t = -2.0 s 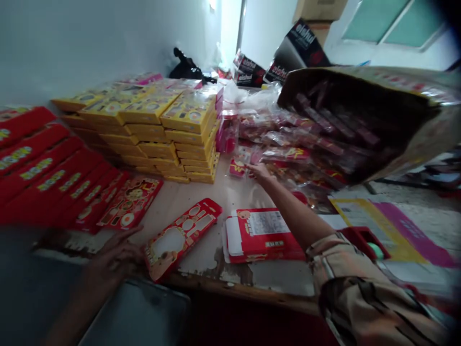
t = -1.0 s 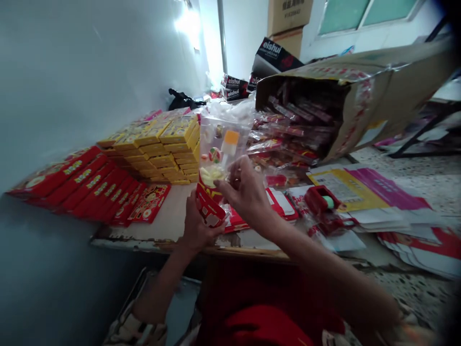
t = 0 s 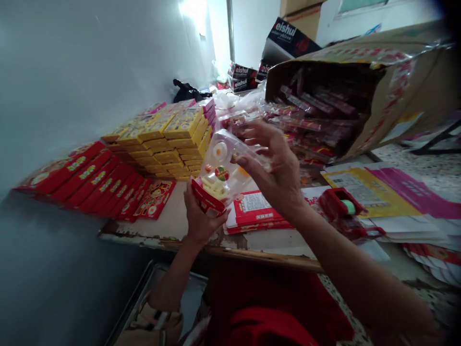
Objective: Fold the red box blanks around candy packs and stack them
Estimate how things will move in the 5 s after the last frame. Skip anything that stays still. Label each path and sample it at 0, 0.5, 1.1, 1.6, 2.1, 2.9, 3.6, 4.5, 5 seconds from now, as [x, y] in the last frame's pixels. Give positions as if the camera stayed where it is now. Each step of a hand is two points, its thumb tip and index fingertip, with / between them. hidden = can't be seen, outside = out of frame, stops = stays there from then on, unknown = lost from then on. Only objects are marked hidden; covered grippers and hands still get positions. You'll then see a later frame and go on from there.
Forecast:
red candy box: [209, 201] [192, 205] [191, 211] [190, 214] [192, 217] [233, 245] [296, 282] [308, 302] [240, 273]
clear candy pack: [223, 168] [182, 191] hidden hidden hidden hidden hidden hidden hidden
left hand: [229, 209]/[190, 179] [195, 207]/[187, 190] [176, 202]/[172, 198] [176, 209]/[169, 201] [179, 204]/[176, 201] [237, 216]/[234, 214] [305, 242]/[297, 248] [356, 276]/[333, 263] [232, 288]/[244, 255]
right hand: [233, 165]/[234, 158] [202, 192]/[198, 178] [197, 194]/[194, 187] [199, 196]/[185, 185] [190, 199]/[184, 196] [365, 209]/[370, 196] [390, 238]/[391, 247] [347, 264]/[355, 276] unknown

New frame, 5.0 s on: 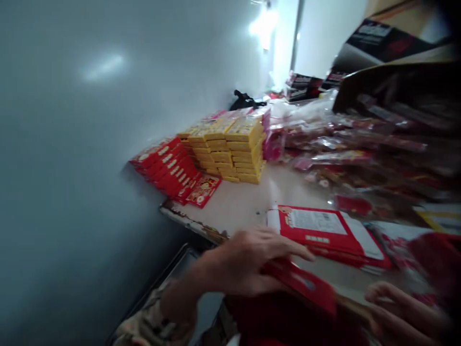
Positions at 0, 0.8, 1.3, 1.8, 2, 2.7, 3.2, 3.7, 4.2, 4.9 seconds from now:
red candy box: [299, 284] [203, 184] stops
red candy box: [321, 229] [321, 229] [319, 215] [339, 230] [341, 229] [325, 226] [324, 226] [333, 222] [334, 291] [310, 288]
left hand: [296, 293]/[314, 266] [227, 199]/[232, 193] [321, 214]/[314, 204] [355, 235]/[350, 230] [348, 239]/[354, 228] [335, 224]/[315, 208] [328, 226]/[319, 207] [348, 212]/[328, 205] [320, 237]/[296, 215] [291, 231]/[282, 222]

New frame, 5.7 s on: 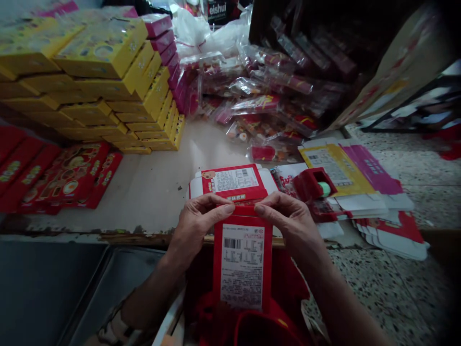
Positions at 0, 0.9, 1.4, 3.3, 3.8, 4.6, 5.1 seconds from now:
red candy box: [243, 261] [264, 253] [286, 273] [144, 193] [143, 184] [180, 209] [187, 206]
clear candy pack: hidden hidden hidden [263, 147] [251, 199] [250, 241] [207, 219]
left hand: [233, 205]/[229, 207] [270, 215]/[257, 207] [303, 232]/[285, 224] [130, 199]/[126, 189] [161, 207]/[140, 147] [185, 224]/[203, 187] [185, 223]/[190, 172]
right hand: [256, 210]/[260, 211] [342, 207]/[337, 211] [362, 237]/[354, 240] [253, 148]/[253, 144] [219, 153]/[216, 132] [227, 219]/[228, 196] [189, 191]/[203, 198]

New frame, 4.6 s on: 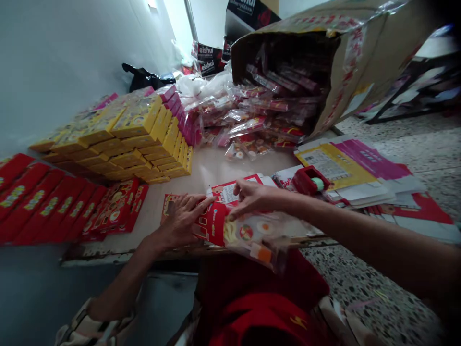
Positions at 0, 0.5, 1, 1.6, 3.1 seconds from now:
red candy box: [198, 219] [201, 213] [154, 222] [156, 226] [179, 237]
clear candy pack: [258, 235] [218, 219] hidden hidden hidden
left hand: [204, 233]/[214, 198] [203, 230]/[202, 187] [139, 213]/[127, 203] [139, 216]/[142, 216] [174, 211]/[166, 212]
right hand: [235, 219]/[234, 201] [203, 200]/[213, 204] [161, 205]/[165, 181] [168, 200]/[173, 207] [293, 191]/[300, 156]

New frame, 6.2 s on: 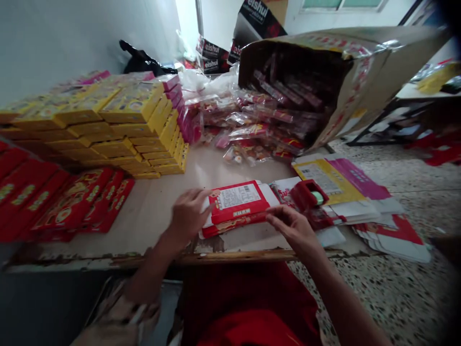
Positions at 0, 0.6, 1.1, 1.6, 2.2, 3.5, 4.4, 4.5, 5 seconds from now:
red candy box: [239, 201] [242, 195] [244, 203] [233, 203] [235, 215] [270, 272] [261, 244] [264, 254] [275, 280]
left hand: [207, 204]/[207, 193] [256, 196]/[243, 188] [257, 201]/[251, 193] [256, 193]/[246, 192] [252, 185]/[245, 191] [260, 221]/[255, 224] [271, 207]/[256, 204] [272, 218]/[258, 214] [298, 231]/[280, 231]
right hand: [265, 216]/[264, 213] [256, 201]/[266, 191] [251, 206]/[247, 203] [254, 200]/[249, 194] [266, 200]/[282, 176] [275, 222]/[272, 224] [335, 210]/[332, 215] [330, 210]/[330, 214] [345, 232]/[342, 238]

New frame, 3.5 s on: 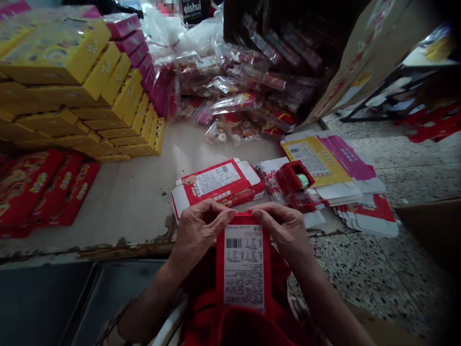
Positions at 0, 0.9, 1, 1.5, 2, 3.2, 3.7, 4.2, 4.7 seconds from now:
red candy box: [243, 264] [233, 237] [236, 247] [247, 270] [259, 272] [127, 220] [125, 212] [126, 213] [171, 214]
clear candy pack: [232, 132] [232, 132] [232, 132] [232, 132] [232, 132] [221, 130] [221, 131] [209, 251] [232, 258]
left hand: [235, 213]/[231, 216] [245, 200]/[229, 195] [246, 213]/[231, 207] [275, 226]/[257, 224] [307, 222]/[288, 233] [74, 241]/[79, 243] [157, 215]/[146, 175] [149, 238]/[127, 181] [166, 236]/[194, 194]
right hand: [253, 213]/[250, 214] [319, 197]/[316, 201] [314, 198]/[314, 201] [327, 220]/[323, 225] [349, 260]/[335, 211] [217, 138]/[229, 122] [220, 141]/[215, 130] [177, 251]/[170, 200] [220, 246]/[210, 237]

